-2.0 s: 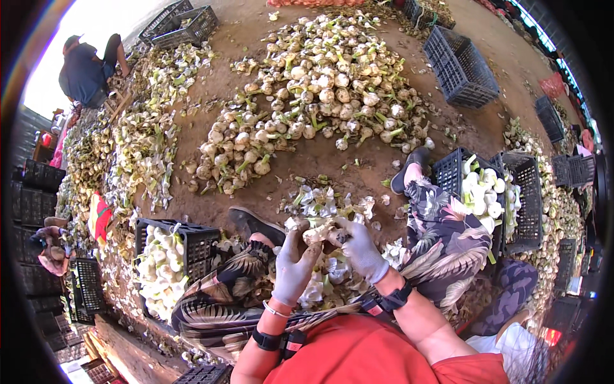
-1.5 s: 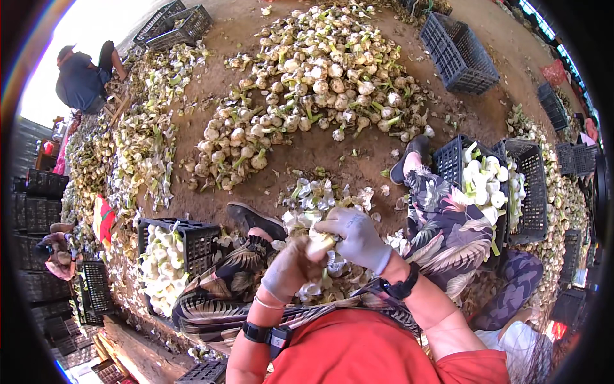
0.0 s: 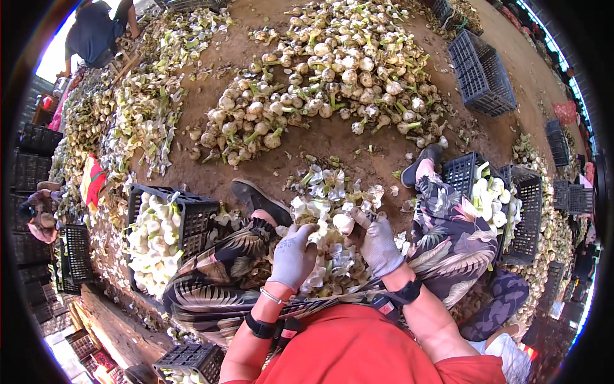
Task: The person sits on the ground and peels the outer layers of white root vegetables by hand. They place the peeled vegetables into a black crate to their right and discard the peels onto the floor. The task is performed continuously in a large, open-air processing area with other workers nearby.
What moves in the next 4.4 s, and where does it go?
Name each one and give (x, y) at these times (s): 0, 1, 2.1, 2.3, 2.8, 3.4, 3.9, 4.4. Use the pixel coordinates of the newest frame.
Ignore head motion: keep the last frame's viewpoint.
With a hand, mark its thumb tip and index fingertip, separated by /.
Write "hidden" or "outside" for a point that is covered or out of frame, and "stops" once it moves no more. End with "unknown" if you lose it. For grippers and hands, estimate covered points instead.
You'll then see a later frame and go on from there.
garlic bulb with stem: (342, 223) (157, 217) hidden hidden hidden hidden hidden hidden
garlic bulb with stem: hidden hidden (305, 201) (301, 209) (315, 223) (317, 248) (341, 218) (328, 210)
left hand: (317, 239)/(313, 233) (164, 225)/(163, 219) (309, 212)/(291, 190) (300, 217)/(290, 198) (298, 226)/(305, 212) (306, 233)/(327, 236) (318, 281)/(309, 275) (296, 242)/(288, 227)
right hand: (354, 212)/(348, 213) (310, 190)/(307, 191) (315, 199)/(312, 193) (323, 213)/(319, 200) (327, 227)/(318, 214) (331, 243)/(325, 213) (353, 207)/(350, 207) (343, 195)/(335, 204)

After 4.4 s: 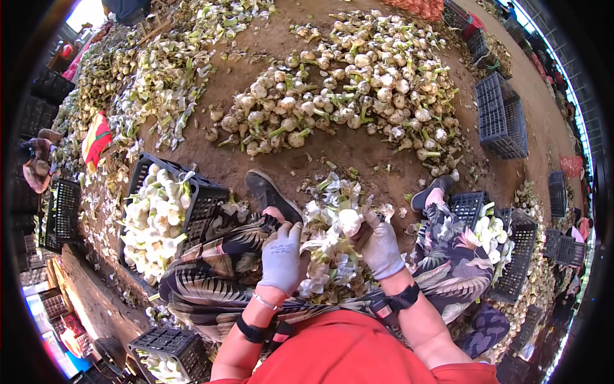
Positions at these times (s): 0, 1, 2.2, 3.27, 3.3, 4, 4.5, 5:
garlic bulb with stem: (349, 222) (176, 203) hidden hidden hidden hidden hidden hidden
large garlic bulb with stem: hidden hidden (316, 232) (316, 266) (316, 272) (348, 232) (341, 248) (352, 254)
left hand: (311, 247)/(306, 231) (170, 218)/(183, 204) (314, 238)/(310, 216) (310, 245)/(329, 260) (315, 254)/(333, 266) (315, 258)/(313, 249) (320, 257)/(324, 233) (332, 265)/(334, 259)
right hand: (367, 211)/(357, 217) (317, 150)/(319, 134) (325, 232)/(322, 216) (340, 265)/(333, 253) (343, 262)/(334, 250) (363, 243)/(361, 227) (357, 259)/(355, 243) (372, 237)/(361, 234)

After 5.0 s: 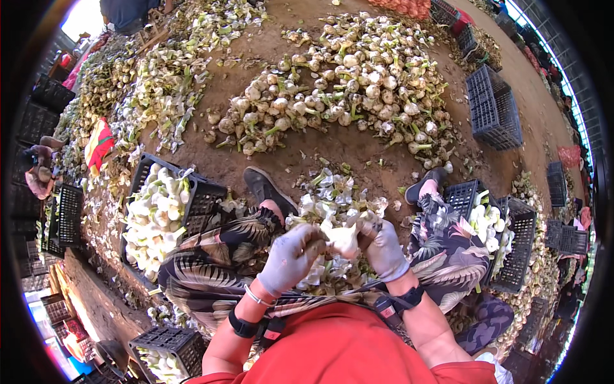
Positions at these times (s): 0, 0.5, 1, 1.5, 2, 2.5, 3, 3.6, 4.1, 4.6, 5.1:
large garlic bulb with stem: (342, 239) (335, 230) (354, 230) (354, 235) (357, 231) (398, 221) (479, 268) hidden hidden hidden hidden
garlic bulb with green stem: hidden hidden hidden hidden hidden hidden hidden hidden hidden (308, 204) (322, 210)
left hand: (323, 250)/(324, 244) (323, 240)/(322, 230) (324, 263)/(322, 266) (331, 265)/(327, 260) (326, 244)/(322, 236) (351, 255)/(350, 258) (322, 233)/(324, 227) (314, 226)/(316, 233) (304, 229)/(305, 234) (311, 212)/(305, 210) (324, 220)/(313, 209)
right hand: (361, 222)/(351, 220) (360, 220)/(350, 217) (371, 216)/(362, 218) (369, 222)/(366, 218) (384, 221)/(361, 218) (420, 217)/(414, 213) (481, 271)/(483, 266) (434, 172)/(433, 173) (335, 127)/(335, 111) (322, 205)/(318, 186) (345, 215)/(344, 189)

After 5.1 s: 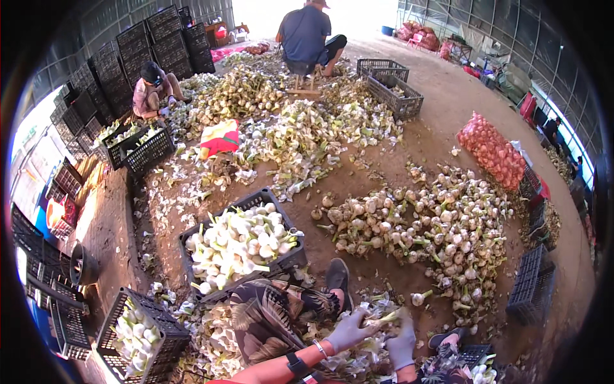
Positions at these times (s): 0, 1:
garlic bulb with green stem: (376, 320) (390, 326)
left hand: (376, 327)/(369, 316) (386, 334)/(383, 323)
right hand: (389, 331)/(399, 313) (391, 330)/(391, 325)

